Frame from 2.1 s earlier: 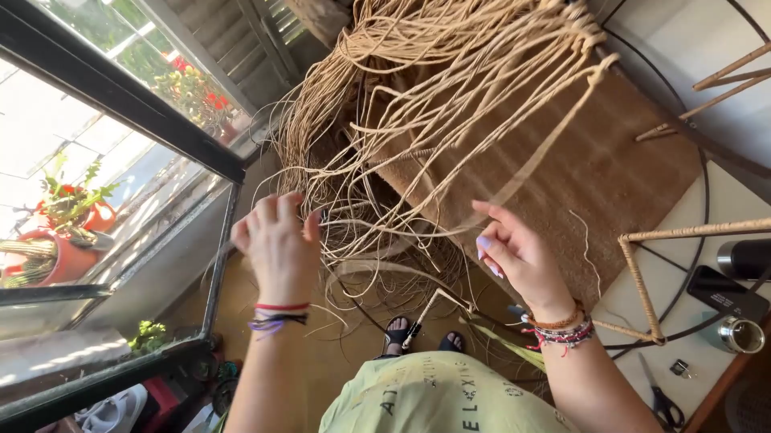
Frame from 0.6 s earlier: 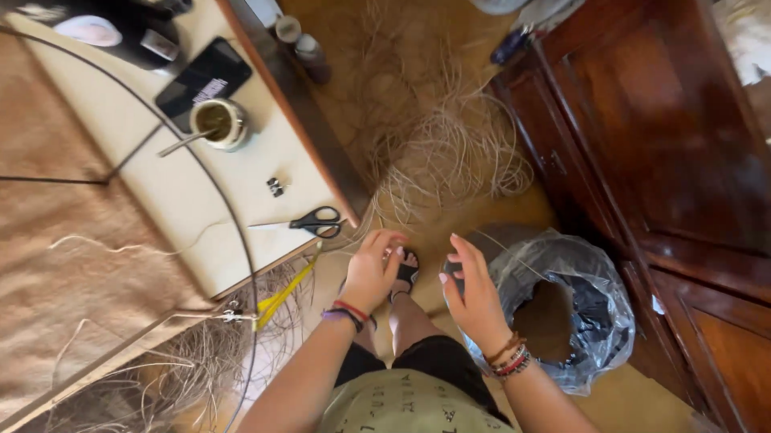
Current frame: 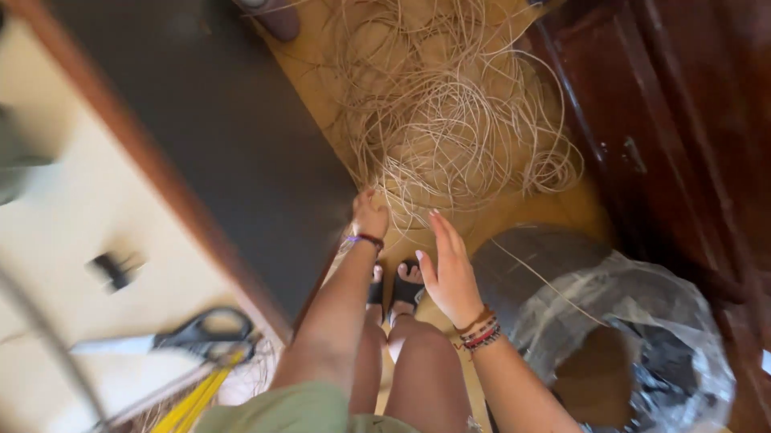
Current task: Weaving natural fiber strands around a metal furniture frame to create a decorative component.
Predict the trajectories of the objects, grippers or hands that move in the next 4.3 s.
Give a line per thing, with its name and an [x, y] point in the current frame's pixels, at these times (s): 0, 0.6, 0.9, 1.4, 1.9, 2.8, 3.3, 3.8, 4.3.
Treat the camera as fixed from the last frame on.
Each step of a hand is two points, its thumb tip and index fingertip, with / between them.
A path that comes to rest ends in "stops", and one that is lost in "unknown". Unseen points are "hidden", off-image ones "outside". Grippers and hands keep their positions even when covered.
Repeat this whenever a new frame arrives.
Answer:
long tan fiber strand: hidden [393, 177] [433, 169] [595, 207] outside hidden outside outside hidden
left hand: [383, 206]/[374, 191] [376, 172]/[374, 152] [434, 183]/[435, 148] outside unknown
right hand: [421, 253]/[430, 215] [422, 241]/[430, 208] [453, 245]/[437, 231] [693, 174]/[659, 169] outside outside outside unknown

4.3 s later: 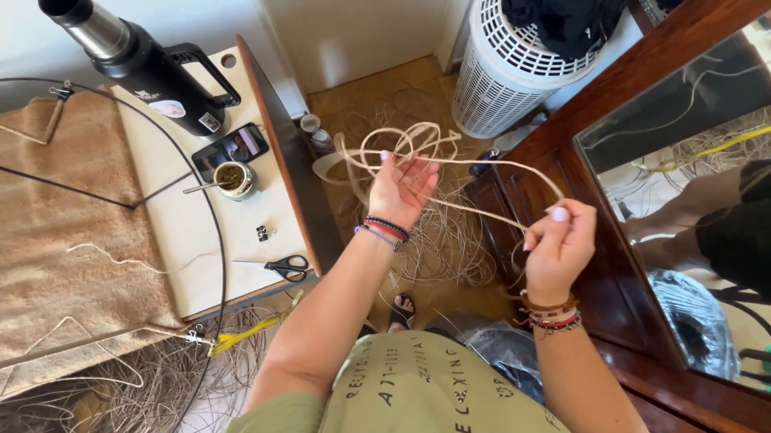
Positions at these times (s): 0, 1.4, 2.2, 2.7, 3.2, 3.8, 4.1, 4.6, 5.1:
long tan fiber strand: [416, 154] [437, 181] [420, 229] [429, 194] [466, 188] [456, 218] [410, 149] [438, 170] [450, 181]
left hand: [382, 155]/[415, 157] [383, 201]/[378, 192] [410, 169]/[431, 186] [479, 252]/[474, 249] [407, 209]/[421, 198] [428, 167]/[458, 166] [421, 161]/[435, 161] [504, 265]/[489, 249] [432, 190]/[433, 189]
right hand: [566, 210]/[550, 208] [586, 192]/[574, 192] [488, 256]/[481, 253] [463, 207]/[453, 207] [538, 187]/[520, 191] [476, 245]/[476, 253] [483, 265]/[480, 261] [481, 197]/[468, 194] [523, 197]/[506, 198]

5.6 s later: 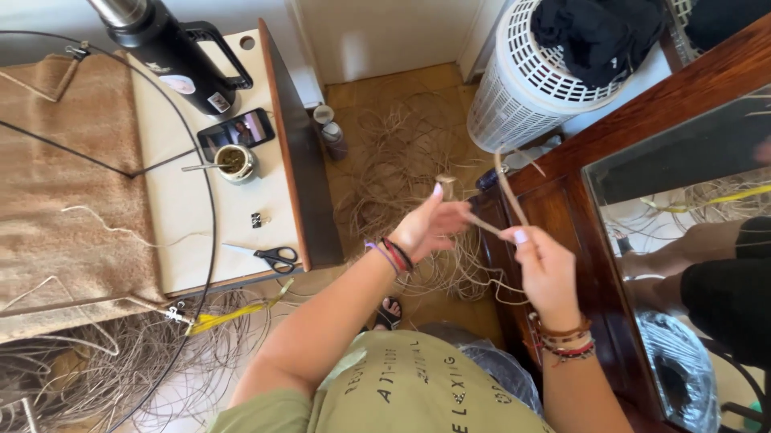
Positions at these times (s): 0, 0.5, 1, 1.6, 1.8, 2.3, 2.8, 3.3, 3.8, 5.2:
long tan fiber strand: [488, 225] [456, 200] [452, 216] [445, 246] [410, 173] [434, 262] [431, 205] [408, 303] [326, 293] [261, 410]
left hand: [437, 187]/[470, 204] [461, 230]/[476, 232] [396, 167]/[418, 156] [425, 164]/[451, 162] [420, 194]/[440, 214] [400, 170]/[414, 181] [446, 257]/[462, 232] [318, 215]/[343, 212] [320, 324]/[337, 288] [246, 419]/[233, 394]
right hand: [521, 239]/[504, 235] [477, 226]/[462, 209] [459, 250]/[445, 264] [466, 281]/[448, 289] [509, 238]/[468, 229] [470, 296]/[452, 297] [466, 256]/[461, 285] [459, 248]/[439, 248] [362, 324]/[341, 328] [278, 389]/[274, 394]

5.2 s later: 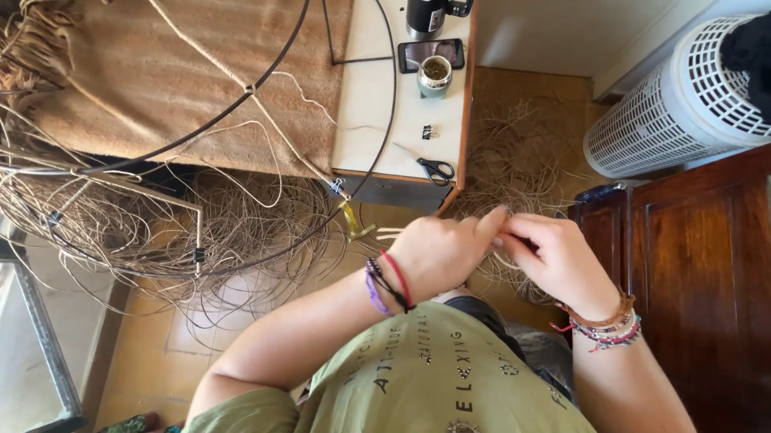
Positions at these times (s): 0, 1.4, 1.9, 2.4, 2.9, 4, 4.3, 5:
long tan fiber strand: [494, 243] [452, 243] [452, 254] [429, 237] [408, 206] [433, 227] [389, 208] [411, 199]
left hand: [489, 240]/[503, 208] [450, 251]/[442, 249] [461, 278]/[446, 201] [376, 251]/[373, 203] [290, 233]/[295, 229] [391, 251]/[400, 233] [267, 233]/[268, 234] [303, 227]/[311, 229]
right hand: [499, 238]/[492, 242] [459, 233]/[461, 246] [458, 253]/[456, 253] [479, 240]/[470, 238] [519, 214]/[511, 215] [469, 224]/[461, 228] [502, 206]/[495, 209] [529, 208]/[515, 209]

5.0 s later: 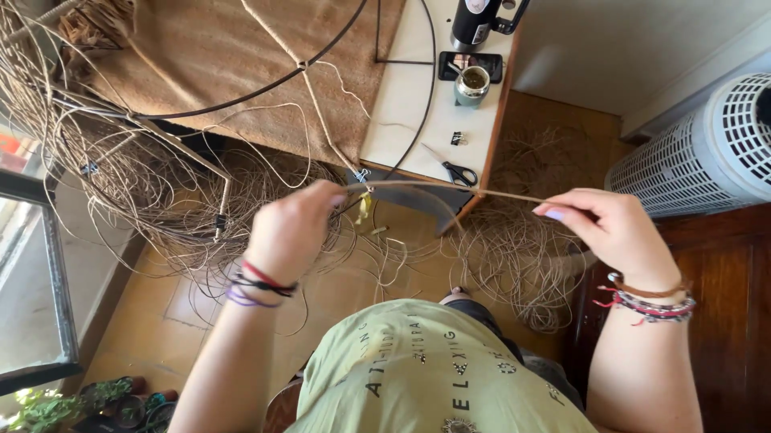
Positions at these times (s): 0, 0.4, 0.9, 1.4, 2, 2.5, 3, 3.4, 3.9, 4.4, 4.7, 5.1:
long tan fiber strand: [440, 188] [409, 215] [422, 192] [409, 172] [197, 134] outside outside outside outside outside outside outside
left hand: [332, 199]/[339, 203] [259, 201]/[273, 199] [266, 190]/[279, 190] [246, 191]/[268, 179] [110, 129]/[141, 149] outside outside outside outside outside outside outside
right hand: [554, 212]/[538, 213] [556, 240]/[539, 233] [566, 211]/[565, 216] [552, 176]/[551, 177] [259, 120]/[246, 110] outside outside outside outside outside outside outside

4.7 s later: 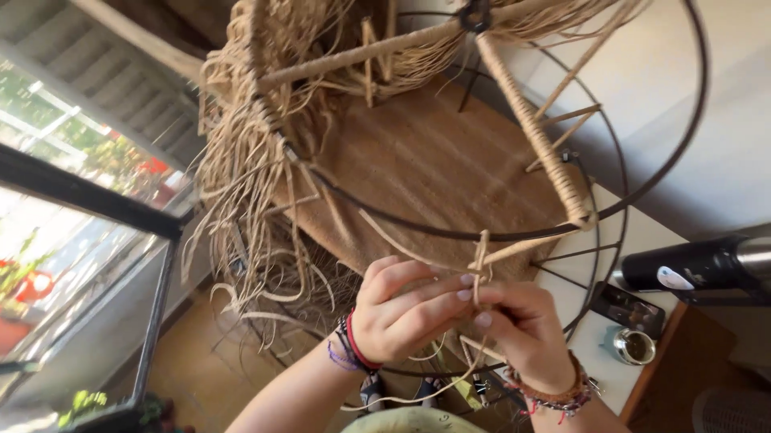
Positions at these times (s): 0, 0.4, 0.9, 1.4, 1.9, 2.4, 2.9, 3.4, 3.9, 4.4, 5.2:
long tan fiber strand: [479, 271] [462, 279] [439, 286] [462, 278] [434, 290] [433, 294] [437, 298] [428, 289] [421, 285] [423, 287] [460, 272]
left hand: [460, 319]/[467, 295] [438, 363]/[414, 347] [360, 285]/[374, 261] [442, 300]/[458, 283] [396, 291]/[397, 256] [386, 293]/[382, 294] [381, 287]/[387, 282] [386, 277]/[383, 296] [379, 282]/[384, 282] [378, 285]/[377, 290] [447, 260]/[443, 260]
right hand: [473, 312]/[466, 312] [463, 310]/[453, 305] [460, 293]/[451, 293] [466, 301]/[466, 296] [459, 298]/[452, 296] [465, 302]/[458, 301] [464, 300]/[458, 297] [464, 296]/[460, 300] [467, 298]/[461, 301] [466, 297]/[462, 304] [474, 294]/[467, 294]

